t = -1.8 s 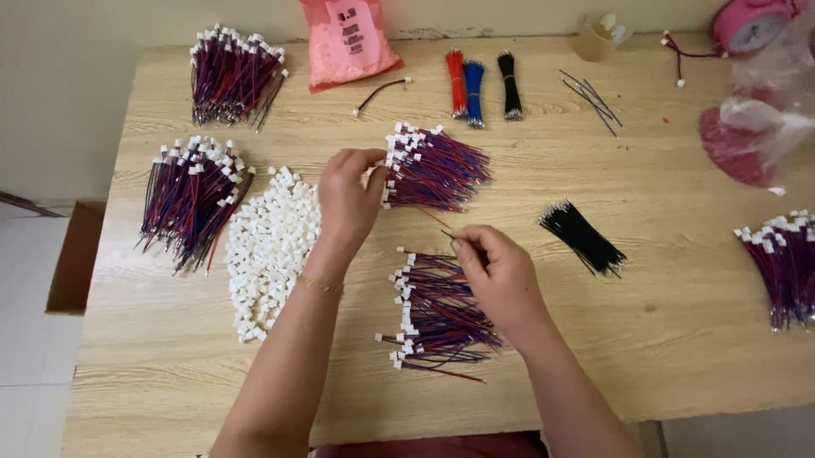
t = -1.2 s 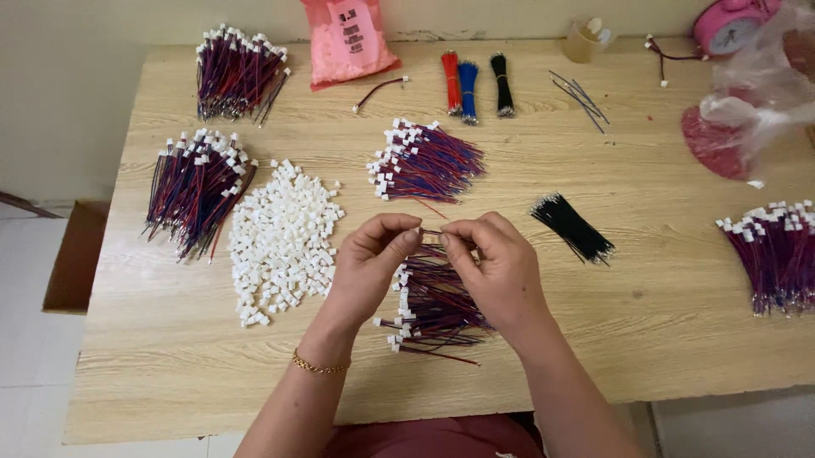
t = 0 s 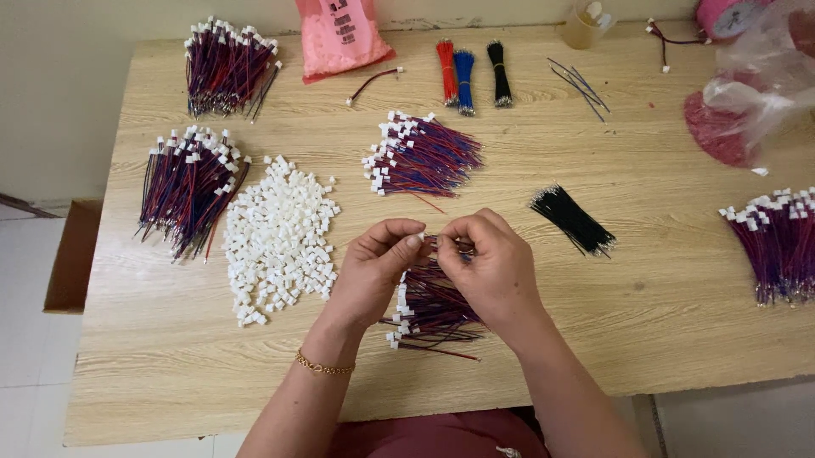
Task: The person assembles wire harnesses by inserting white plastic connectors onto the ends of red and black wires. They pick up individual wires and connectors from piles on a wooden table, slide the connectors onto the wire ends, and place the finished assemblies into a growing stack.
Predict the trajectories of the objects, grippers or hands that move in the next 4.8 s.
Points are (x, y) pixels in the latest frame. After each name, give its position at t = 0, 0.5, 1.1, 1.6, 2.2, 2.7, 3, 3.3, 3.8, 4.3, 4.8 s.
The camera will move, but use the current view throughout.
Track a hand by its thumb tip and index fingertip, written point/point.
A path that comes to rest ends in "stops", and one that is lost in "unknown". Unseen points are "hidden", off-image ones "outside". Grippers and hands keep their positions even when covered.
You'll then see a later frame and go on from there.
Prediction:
small bunch of black wires: hidden hidden hidden (559, 206) (606, 176) (577, 185) (531, 201) (483, 217) (467, 215) (462, 219) (475, 238)
red and blue wire pair with white connector: hidden hidden hidden hidden hidden hidden hidden hidden hidden (396, 185) (399, 220)
left hand: (417, 240)/(421, 230) (419, 240)/(424, 229) (425, 248)/(431, 235) (410, 252)/(412, 241) (407, 254)/(414, 246) (420, 229)/(416, 192) (475, 232)/(479, 192) (374, 190)/(376, 177) (386, 193)/(380, 184) (384, 200)/(383, 200) (397, 210)/(397, 203)
right hand: (443, 239)/(445, 239) (440, 238)/(444, 239) (445, 244)/(449, 242) (553, 217)/(567, 208) (610, 186)/(607, 188) (590, 196)/(577, 182) (459, 253)/(453, 254) (479, 214)/(471, 213) (456, 221)/(455, 217) (452, 222)/(448, 226) (453, 243)/(456, 241)

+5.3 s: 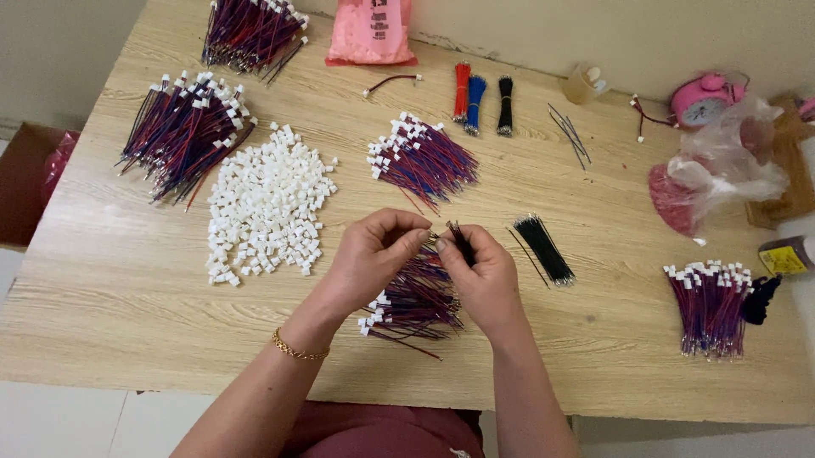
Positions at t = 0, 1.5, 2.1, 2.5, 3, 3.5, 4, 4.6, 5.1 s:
small bunch of black wires: (462, 244) (459, 241) (451, 238) (487, 218) (476, 215) (469, 219) (468, 223) (472, 222) (478, 223)
red and blue wire pair with white connector: (433, 242) (432, 240) (431, 241) (427, 235) (426, 224) stops
left hand: (424, 234)/(428, 226) (413, 231)/(425, 225) (417, 235)/(428, 229) (402, 216)/(409, 211) (393, 166)/(390, 154) (398, 172)/(396, 163) (395, 168)/(394, 166) (399, 145)/(394, 141) (402, 153)/(400, 143)
right hand: (441, 241)/(441, 240) (443, 239)/(442, 237) (436, 242)/(434, 238) (474, 210)/(465, 214) (464, 210)/(462, 221) (454, 213)/(449, 216) (454, 216)/(450, 217) (460, 220)/(456, 218) (466, 219)/(460, 215)

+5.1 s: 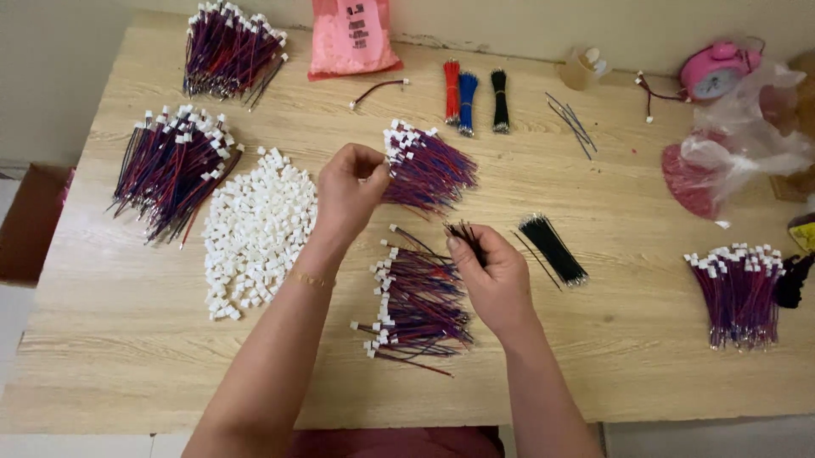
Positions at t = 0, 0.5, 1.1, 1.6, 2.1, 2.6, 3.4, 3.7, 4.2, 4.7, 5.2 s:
small bunch of black wires: (470, 243) (460, 260) (463, 254) (457, 257) (451, 259) (507, 224) (482, 223) (476, 239) (462, 261) stops
red and blue wire pair with white connector: (406, 182) (432, 248) (430, 249) (430, 252) (428, 252) (419, 243) (419, 243) (419, 243) hidden hidden hidden
red and blue wire pair with white connector: hidden hidden hidden hidden hidden hidden (405, 160) (417, 215) (428, 250) stops
left hand: (387, 173)/(383, 163) (425, 243)/(427, 233) (415, 238)/(422, 228) (416, 244)/(421, 231) (421, 251)/(424, 239) (387, 211)/(392, 204) (396, 155)/(400, 141) (394, 214)/(398, 197) (412, 249)/(420, 235) stops
right hand: (457, 241)/(451, 236) (439, 255)/(436, 252) (442, 254)/(443, 258) (439, 257)/(444, 257) (437, 255)/(439, 254) (494, 221)/(480, 218) (465, 217)/(463, 219) (453, 237)/(455, 235) (443, 260)/(443, 259) stops

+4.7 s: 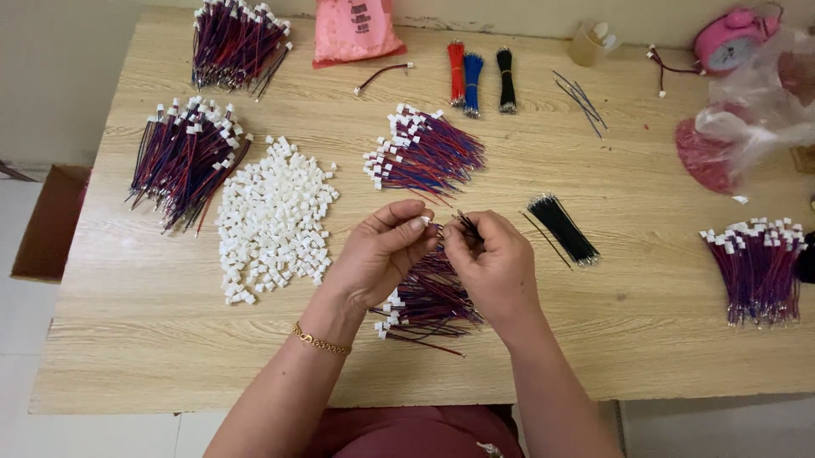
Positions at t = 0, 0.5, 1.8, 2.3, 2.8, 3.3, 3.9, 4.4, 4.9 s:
small bunch of black wires: (470, 232) (466, 231) (528, 181) (489, 196) (481, 205) (475, 224) (468, 228) (469, 228) (461, 230)
red and blue wire pair with white connector: hidden hidden hidden (426, 145) (440, 179) (442, 218) (441, 224) stops
left hand: (420, 223)/(421, 209) (420, 223)/(424, 209) (403, 160)/(406, 150) (418, 140)/(420, 139) (426, 172)/(437, 162) (430, 209)/(438, 203) (422, 216)/(430, 204) (423, 215)/(432, 203) (427, 221)/(433, 210)
right hand: (451, 227)/(454, 229) (451, 225)/(454, 228) (516, 180)/(501, 178) (475, 193)/(473, 197) (461, 201)/(460, 202) (451, 219)/(449, 222) (451, 222)/(449, 222) (452, 225)/(452, 224) (443, 222)/(445, 223)

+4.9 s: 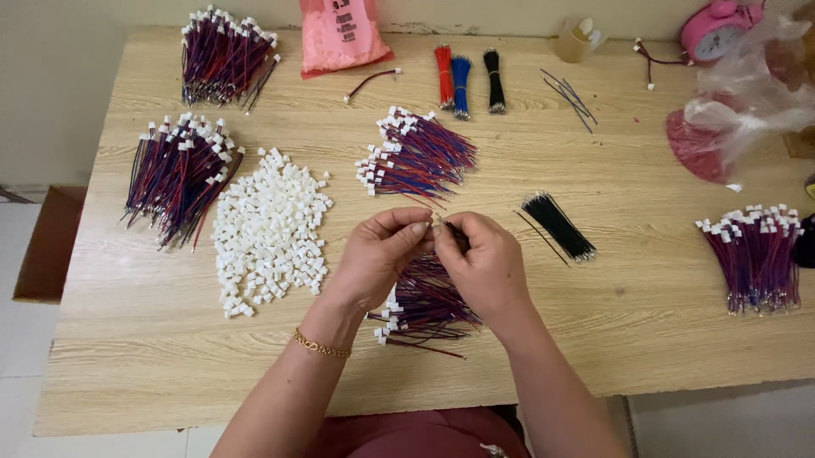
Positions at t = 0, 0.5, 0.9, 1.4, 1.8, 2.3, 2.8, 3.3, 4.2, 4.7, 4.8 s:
small bunch of black wires: (456, 235) (464, 212) (471, 195) (476, 192) (464, 221) (471, 235) (472, 234) (468, 234) (468, 224) (470, 208) (467, 210)
red and blue wire pair with white connector: hidden hidden (402, 160) (397, 156) (435, 200) (445, 225) (443, 229) (442, 237) (438, 238) (425, 230) (425, 230)
left hand: (422, 228)/(427, 216) (402, 219)/(404, 211) (385, 157)/(380, 147) (378, 140)/(380, 128) (422, 203)/(430, 189) (431, 223)/(438, 214) (421, 227)/(433, 214) (423, 232)/(435, 219) (416, 234)/(422, 224) (386, 182)/(384, 170) (387, 182)/(385, 170)
right hand: (438, 229)/(440, 229) (453, 201)/(444, 209) (469, 195)/(459, 206) (472, 194)/(464, 196) (453, 218)/(452, 223) (451, 231)/(451, 234) (456, 230)/(458, 230) (452, 237)/(454, 236) (460, 218)/(449, 223) (463, 208)/(461, 219) (456, 211)/(456, 221)

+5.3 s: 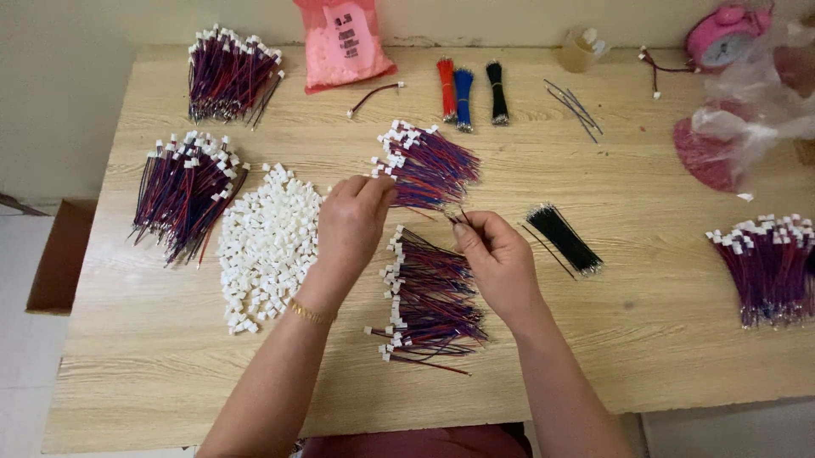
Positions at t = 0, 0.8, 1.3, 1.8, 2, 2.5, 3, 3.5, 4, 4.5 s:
small bunch of black wires: (470, 228) (464, 253) (463, 255) (461, 256) (465, 255) (468, 257) (468, 257) (462, 258) (454, 261) (459, 244)
red and blue wire pair with white connector: (414, 207) (436, 254) (433, 252) (433, 252) (432, 251) (435, 252) (436, 255) (432, 255) (432, 254) (420, 248)
left hand: (389, 193)/(390, 187) (426, 249)/(430, 241) (423, 244)/(429, 240) (423, 243)/(428, 239) (422, 242)/(428, 238) (422, 243)/(427, 235) (426, 246)/(432, 241) (415, 240)/(423, 231) (420, 250)/(423, 239) (398, 251)/(397, 240)
right hand: (462, 227)/(458, 227) (445, 253)/(440, 253) (439, 252)/(438, 253) (441, 253)/(436, 256) (443, 250)/(441, 252) (446, 256)/(445, 256) (445, 254)/(443, 253) (441, 253)/(441, 259) (434, 257)/(440, 259) (447, 237)/(436, 241)

